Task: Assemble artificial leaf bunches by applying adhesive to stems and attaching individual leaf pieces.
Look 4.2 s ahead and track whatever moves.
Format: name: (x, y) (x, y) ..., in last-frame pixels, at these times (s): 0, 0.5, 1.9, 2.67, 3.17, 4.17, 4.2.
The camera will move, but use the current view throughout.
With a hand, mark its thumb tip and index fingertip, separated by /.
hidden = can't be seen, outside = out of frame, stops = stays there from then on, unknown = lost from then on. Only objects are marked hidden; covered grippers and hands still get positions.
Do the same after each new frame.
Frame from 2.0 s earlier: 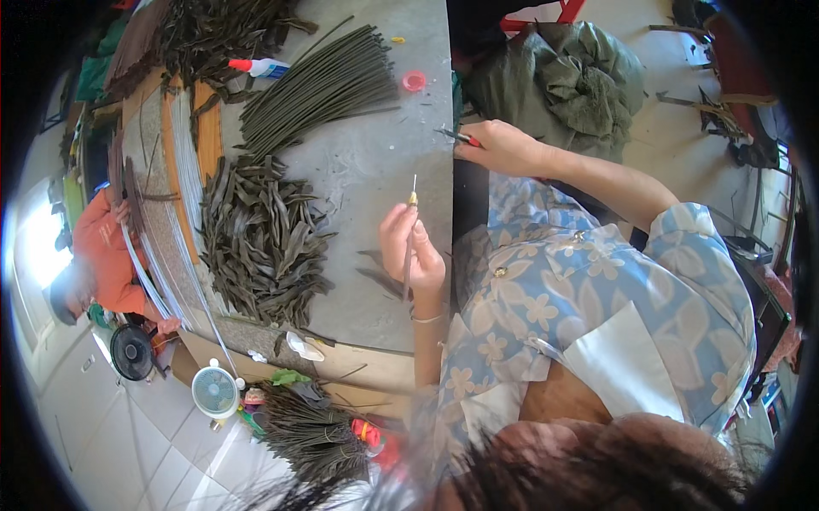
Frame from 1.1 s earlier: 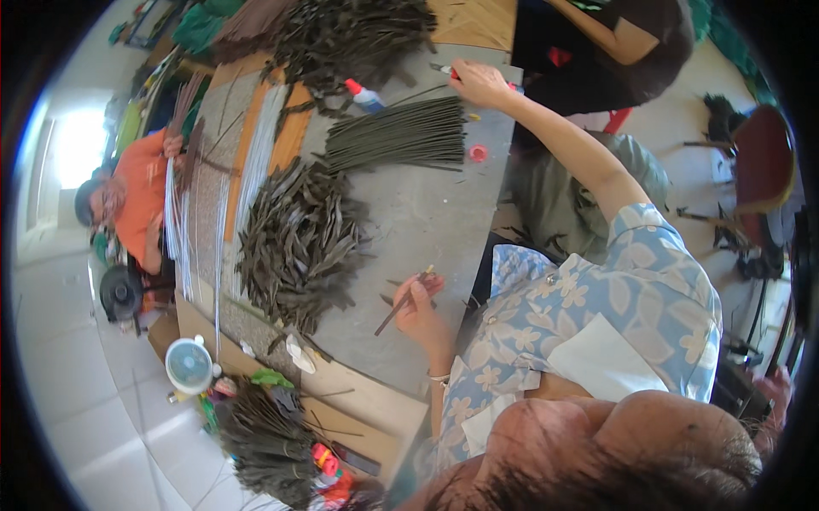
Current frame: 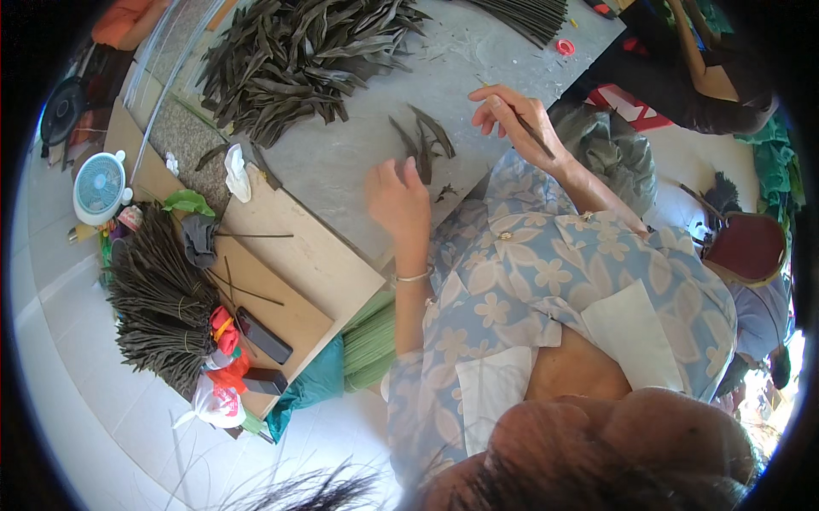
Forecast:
dark stem with yellow tip: (529, 130) (445, 80) (436, 137) (442, 144) (445, 141) (436, 96) (429, 97)
small bunch of dark leaves: hidden hidden (397, 161) (406, 170) (409, 163) (348, 184) (348, 184)
left hand: (407, 164)/(395, 163) (394, 156)/(387, 161) (395, 159)/(393, 146) (400, 166)/(396, 158) (396, 164)/(396, 159) (366, 190)/(365, 156) (367, 191)/(371, 154)
right hand: (492, 102)/(477, 101) (423, 79)/(428, 69) (407, 153)/(410, 147) (410, 154)/(413, 150) (411, 151)/(416, 146) (414, 107)/(412, 94) (412, 101)/(412, 86)

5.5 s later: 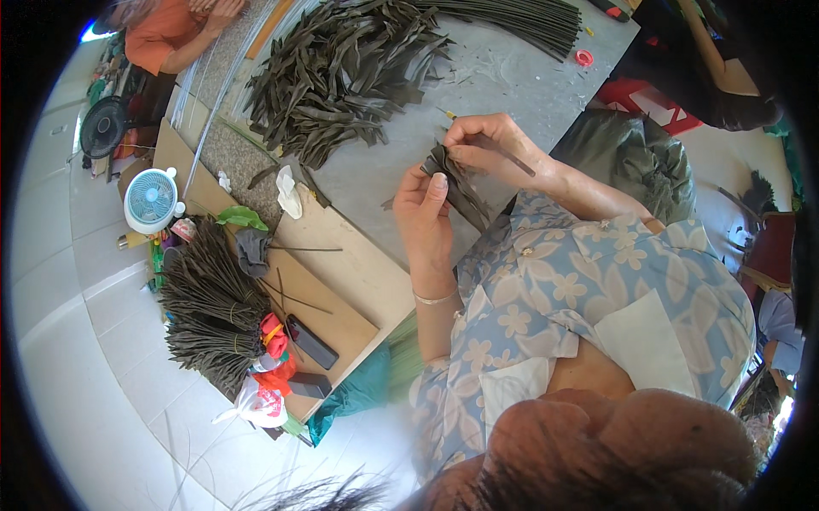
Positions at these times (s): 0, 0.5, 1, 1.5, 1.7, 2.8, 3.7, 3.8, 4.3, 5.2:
dark stem with yellow tip: (493, 144) (485, 157) (490, 156) (485, 159) (479, 161) (485, 165) (508, 131) (505, 132) (458, 167) (467, 154)
small bunch of dark leaves: (449, 176) (450, 189) (441, 194) (454, 188) (448, 190) (454, 194) (402, 190) hidden hidden hidden
few loose dark leaves: (459, 167) (459, 167) (459, 167) (459, 167) (459, 167) (459, 167) (459, 167) (459, 167) (436, 158) (435, 159)
left hand: (437, 174)/(438, 163) (441, 178)/(445, 169) (427, 183)/(428, 175) (435, 183)/(433, 174) (432, 183)/(427, 181) (434, 188)/(430, 182) (410, 192)/(407, 172) (402, 201)/(411, 176) (422, 227)/(434, 208) (426, 171)/(429, 147)
right hand: (455, 153)/(452, 158) (449, 164)/(452, 169) (459, 157)/(456, 154) (449, 170)/(449, 164) (447, 176)/(445, 170) (451, 177)/(446, 173) (470, 134)/(462, 128) (479, 133)/(477, 122) (451, 178)/(441, 147) (448, 157)/(447, 149)

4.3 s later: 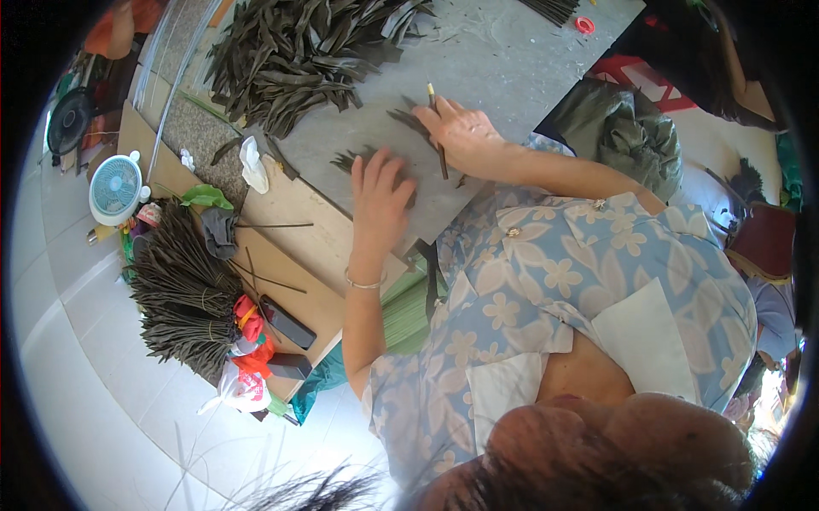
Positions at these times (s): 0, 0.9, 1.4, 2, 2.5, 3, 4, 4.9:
dark stem with yellow tip: (438, 134) (449, 121) (444, 125) (453, 113) (433, 58) (419, 12) (464, 100) (414, 55)
few loose dark leaves: (413, 124) (413, 127) (403, 158) (396, 164) (396, 164) hidden hidden hidden
left hand: (398, 200)/(411, 178) (402, 140)/(406, 114) (400, 155)/(411, 151) (346, 190)/(343, 186) (369, 220)/(374, 198) (391, 135)/(391, 124) (397, 143)/(393, 143) (382, 169)/(376, 157)
right hand: (430, 146)/(419, 113) (428, 125)/(426, 115) (418, 141)/(414, 133) (420, 120)/(419, 119) (427, 65)/(408, 56) (416, 12)/(411, 5) (427, 115)/(428, 114) (407, 57)/(400, 49)

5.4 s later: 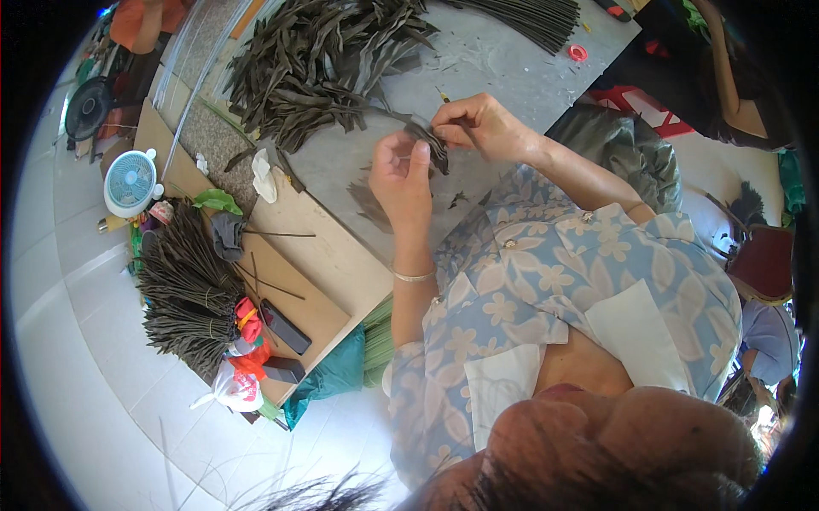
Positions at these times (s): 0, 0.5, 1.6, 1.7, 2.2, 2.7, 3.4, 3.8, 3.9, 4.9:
dark stem with yellow tip: (465, 126) (467, 131) (467, 131) (460, 135) (479, 126) (459, 140) (459, 141) (464, 137) (461, 139) (422, 116)
bunch of dark narrow leaves: (427, 143) (449, 145) (436, 148) (435, 151) (428, 160) (438, 149) (441, 152) (447, 148) (447, 149) (372, 197)
left hand: (425, 145)/(413, 138) (434, 149)/(425, 144) (422, 154)/(415, 155) (423, 155)/(414, 155) (422, 158)/(417, 162) (432, 158)/(422, 153) (432, 160)/(428, 157) (428, 156)/(421, 163) (428, 156)/(421, 164) (414, 212)/(414, 186)
right hand: (436, 134)/(436, 137) (440, 139)/(439, 139) (440, 132)/(442, 132) (434, 143)/(437, 141) (445, 133)/(448, 134) (438, 148)/(442, 140) (438, 151)/(439, 140) (439, 144)/(441, 138) (438, 146)/(440, 138) (417, 116)/(416, 107)

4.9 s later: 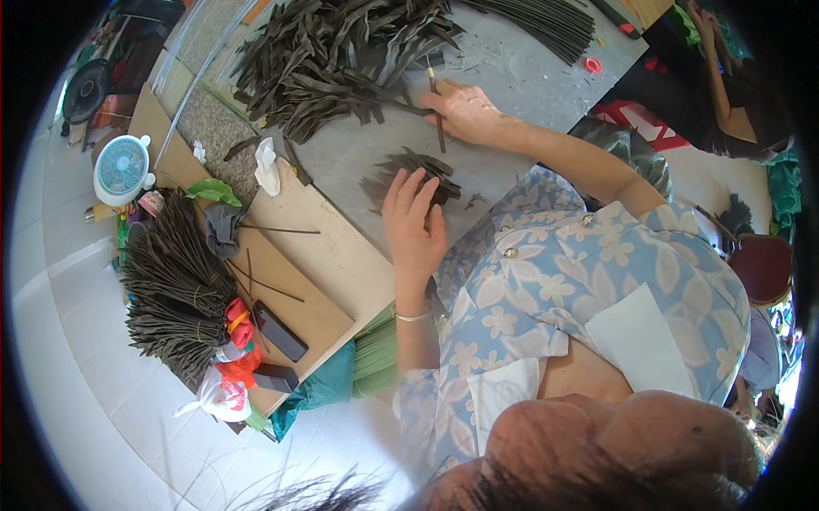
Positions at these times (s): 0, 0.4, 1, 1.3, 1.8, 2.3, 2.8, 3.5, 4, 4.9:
dark stem with yellow tip: (438, 112) (461, 168) (460, 178) (468, 170) (473, 154) (457, 156) (453, 151) (476, 147) (458, 160) (489, 136)
bunch of dark narrow leaves: (422, 172) (422, 172) (428, 167) (429, 167) (427, 161) (446, 159) (447, 165) (427, 167) stops
left hand: (428, 209)/(431, 181) (369, 207)/(369, 198) (403, 202)/(412, 180) (410, 195)/(412, 181) (423, 183)/(419, 170) (429, 173)/(421, 168) (420, 173)/(418, 167) (415, 208)/(420, 189) (440, 200)/(441, 179) (418, 179)/(421, 184)
right hand: (433, 113)/(432, 103) (448, 170)/(449, 164) (453, 193)/(456, 180) (454, 179)/(457, 174) (444, 164)/(448, 162) (439, 164)/(438, 154) (437, 163)/(433, 152) (465, 154)/(459, 148) (448, 165)/(452, 157) (460, 143)/(460, 148)

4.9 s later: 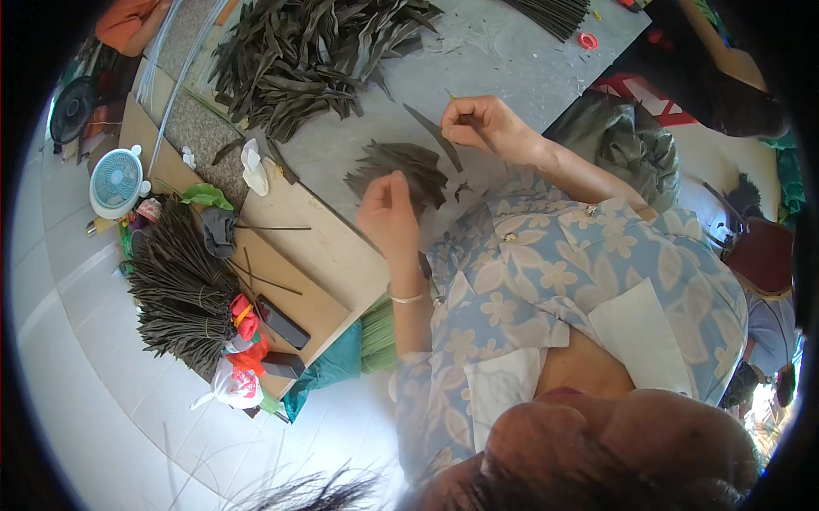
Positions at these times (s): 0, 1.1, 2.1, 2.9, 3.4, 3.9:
dark stem with yellow tip: (475, 125) (435, 113) (417, 33) (460, 113) (458, 123) (462, 127)
bunch of dark pointed leaves: hidden hidden (386, 33) (418, 127) (415, 136) (413, 140)
left hand: (402, 174)/(407, 179) (376, 191)/(376, 191) (378, 198)/(382, 198) (429, 142)/(434, 142) (426, 150)/(435, 150) (415, 155)/(432, 149)
right hand: (443, 135)/(445, 140) (436, 118)/(414, 118) (417, 35)/(403, 23) (430, 124)/(432, 126) (429, 133)/(432, 136) (433, 135)/(435, 143)

